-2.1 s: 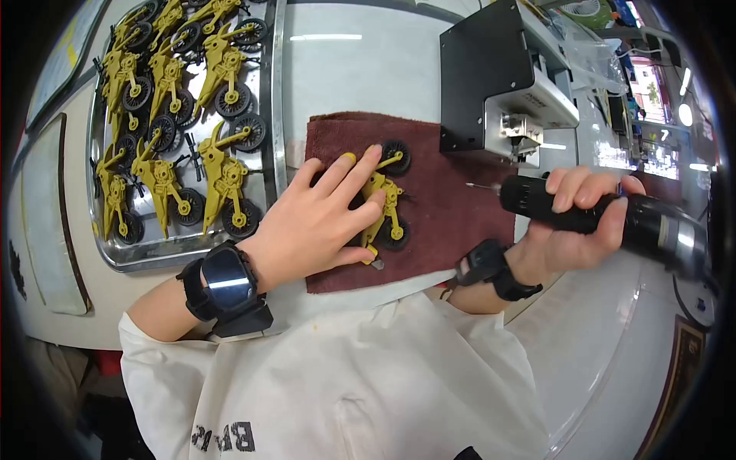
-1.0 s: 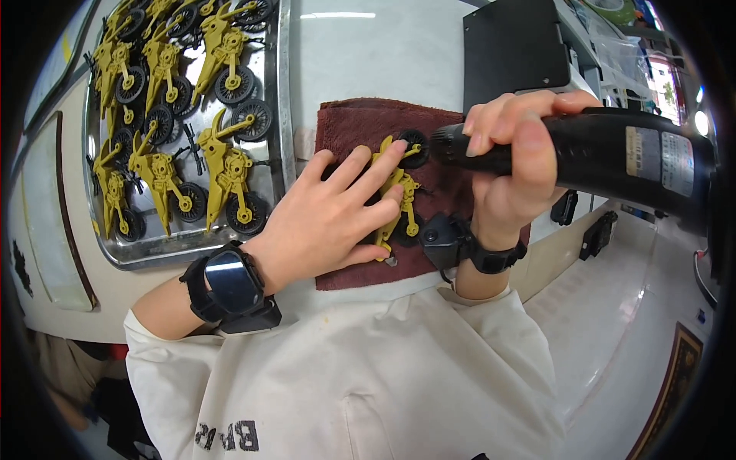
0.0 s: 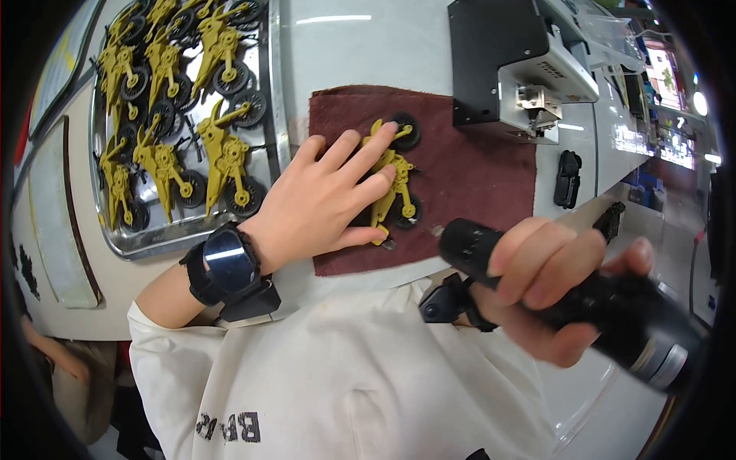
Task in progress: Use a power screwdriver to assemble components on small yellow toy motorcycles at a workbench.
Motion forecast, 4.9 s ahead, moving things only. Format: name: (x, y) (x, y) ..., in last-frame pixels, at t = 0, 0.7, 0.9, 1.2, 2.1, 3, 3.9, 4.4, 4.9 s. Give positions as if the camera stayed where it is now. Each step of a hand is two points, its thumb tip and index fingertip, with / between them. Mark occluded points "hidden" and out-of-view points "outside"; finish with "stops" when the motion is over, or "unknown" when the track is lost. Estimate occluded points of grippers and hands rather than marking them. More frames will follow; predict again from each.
black power screwdriver: (575, 297) (543, 183) (541, 179) (558, 213) (545, 294) (495, 274) (558, 214) (563, 213) (580, 291)
yellow toy motorcycle: (391, 178) (391, 178) (391, 178) (391, 178) (391, 178) (391, 178) (101, 334) hidden hidden
left hand: (372, 235)/(382, 172) (370, 238)/(383, 174) (369, 237)/(386, 171) (373, 241)/(395, 176) (372, 239)/(392, 176) (369, 234)/(395, 176) (147, 358)/(80, 330) (92, 349)/(74, 343) (102, 119)/(119, 35)
right hand: (582, 366)/(659, 242) (521, 155)/(563, 99) (502, 154)/(564, 105) (567, 255)/(605, 135) (557, 370)/(617, 254) (458, 330)/(506, 210) (586, 253)/(580, 164) (589, 255)/(578, 161) (608, 322)/(610, 269)

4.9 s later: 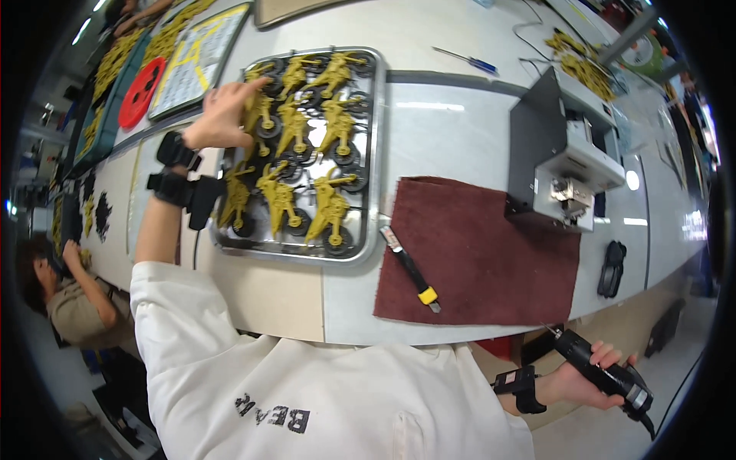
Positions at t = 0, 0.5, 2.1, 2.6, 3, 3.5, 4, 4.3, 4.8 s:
black power screwdriver: (601, 370) (616, 329) (549, 252) (532, 261) (525, 261) (519, 248) (644, 266) (637, 254) (530, 253)
yellow toy motorcycle: (258, 112) (439, 246) stops
left hand: (239, 138)/(264, 79) (422, 286)/(455, 221) (425, 289)/(451, 228) (423, 292)/(450, 229) (427, 291)/(451, 230) (427, 290)/(450, 231) (423, 287)/(449, 230) (423, 287)/(448, 230) (426, 286)/(442, 240)
right hand: (622, 401)/(633, 350) (643, 361)/(647, 302) (598, 322)/(562, 175) (583, 353)/(558, 183) (570, 357)/(546, 188) (568, 336)/(527, 190) (676, 351)/(685, 235) (679, 325)/(661, 215) (599, 354)/(563, 166)

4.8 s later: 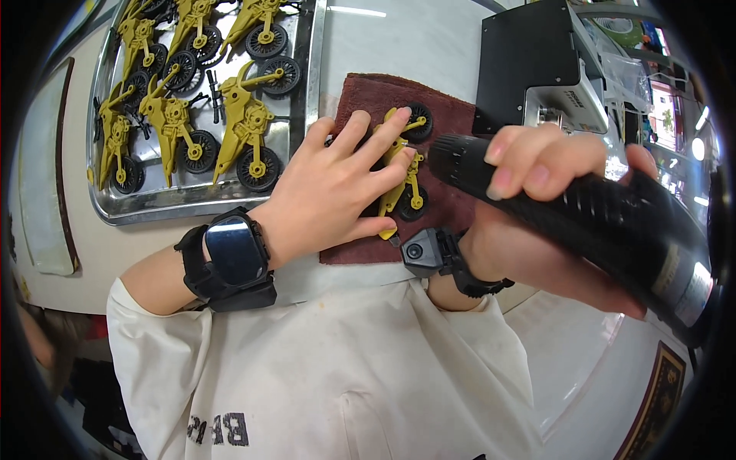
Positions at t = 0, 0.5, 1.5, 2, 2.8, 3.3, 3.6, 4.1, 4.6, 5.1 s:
black power screwdriver: (575, 213) (554, 160) (614, 205) (580, 126) (654, 209) (633, 237) (644, 186) (547, 312) (536, 294) (524, 285)
right hand: (632, 337)/(656, 135) (600, 282)/(575, 72) (654, 307)/(668, 160) (633, 231)/(595, 59) (681, 297)/(685, 190) (649, 322)/(670, 209) (674, 259)/(659, 162) (562, 398)/(604, 270) (565, 391)/(591, 254) (555, 391)/(562, 232)

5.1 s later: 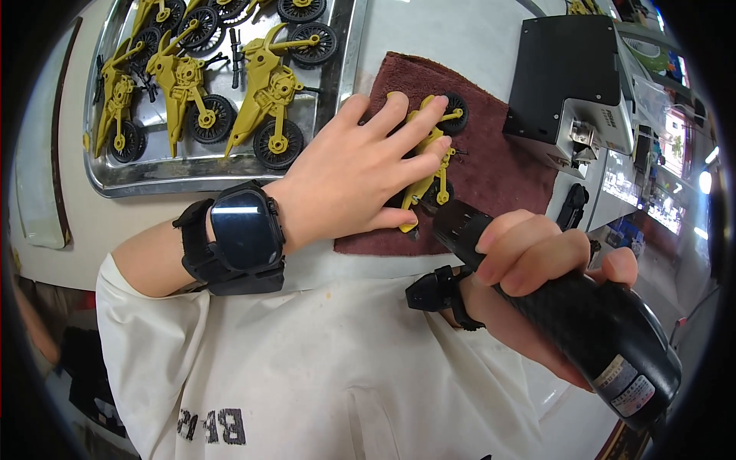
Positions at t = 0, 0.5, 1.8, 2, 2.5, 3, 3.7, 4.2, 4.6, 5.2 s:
black power screwdriver: (563, 305) (572, 300) (607, 299) (601, 270) (602, 254) (598, 238) (595, 229) (597, 237) (597, 232) (594, 240)
yellow toy motorcycle: (432, 159) (437, 158) (464, 156) (468, 158) (468, 156) (471, 163) (109, 305) hidden hidden hidden
yellow toy motorcycle: (117, 99) (117, 99) (117, 99) (117, 99) (117, 99) (117, 99) (117, 99) (118, 109) (78, 120) (469, 151)
black and yellow utility knife: (404, 219) (400, 214) (447, 199) (453, 201) (436, 199) stops
left hand: (396, 212)/(443, 145) (398, 219)/(445, 146) (439, 213)/(473, 146) (452, 213)/(473, 150) (448, 206)/(473, 149) (443, 207)/(488, 165) (100, 315)/(78, 292) (116, 140)/(123, 48) (83, 165)/(67, 66) (421, 199)/(474, 126)
right hand: (570, 408)/(616, 262) (587, 395)/(632, 262) (611, 380)/(662, 263) (611, 348)/(642, 227) (601, 334)/(629, 214) (625, 286)/(623, 208) (621, 270)/(614, 200) (616, 275)/(611, 204) (614, 276)/(611, 200) (618, 284)/(615, 213)

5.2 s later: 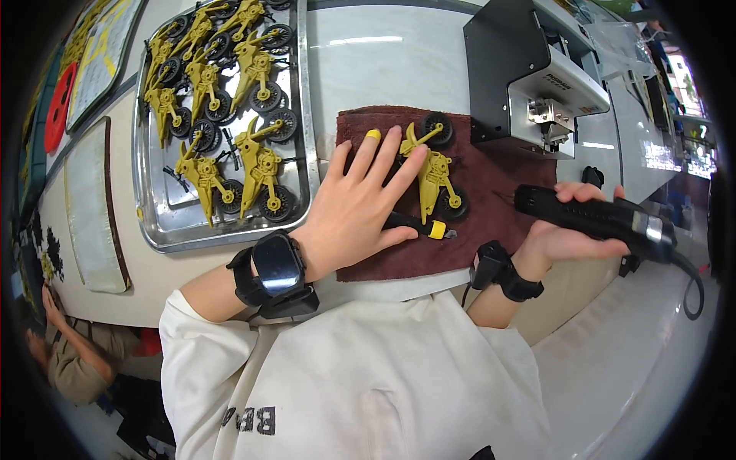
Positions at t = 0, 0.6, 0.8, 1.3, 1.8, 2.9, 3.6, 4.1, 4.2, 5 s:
black power screwdriver: (595, 219) (656, 190) (653, 150) (652, 162) (590, 267) (656, 195) (558, 287) (550, 255) (554, 268) (600, 233)
left hand: (404, 226)/(424, 150) (414, 226)/(432, 152) (412, 227)/(425, 150) (417, 227)/(435, 158) (415, 228)/(431, 181) stops
right hand: (631, 257)/(614, 181) (699, 263)/(690, 154) (701, 214)/(663, 109) (700, 234)/(673, 126) (627, 349)/(641, 202) (695, 273)/(685, 154) (598, 372)/(605, 208) (563, 357)/(551, 193) (553, 359)/(547, 204) (649, 325)/(650, 163)

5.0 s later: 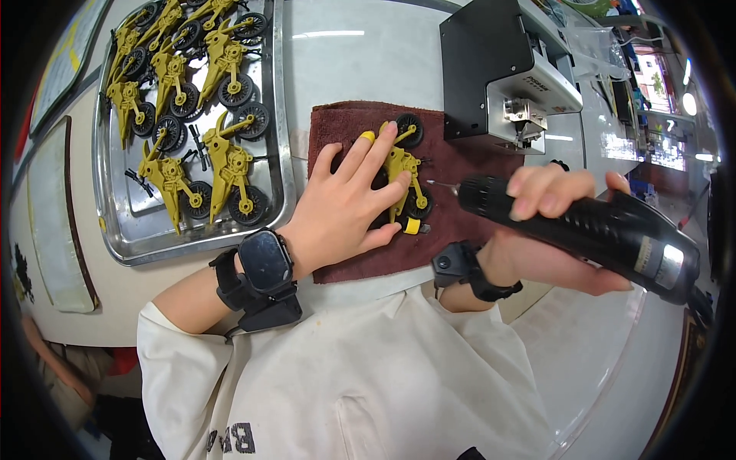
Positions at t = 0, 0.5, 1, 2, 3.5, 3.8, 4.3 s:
black power screwdriver: (578, 227) (555, 162) (619, 212) (553, 152) (578, 137) (560, 108) (545, 99)
right hand: (628, 306)/(627, 165) (595, 253)/(553, 103) (652, 299)/(652, 174) (602, 239)/(540, 73) (642, 225)/(582, 65) (623, 188)/(550, 54) (611, 174)/(532, 51)

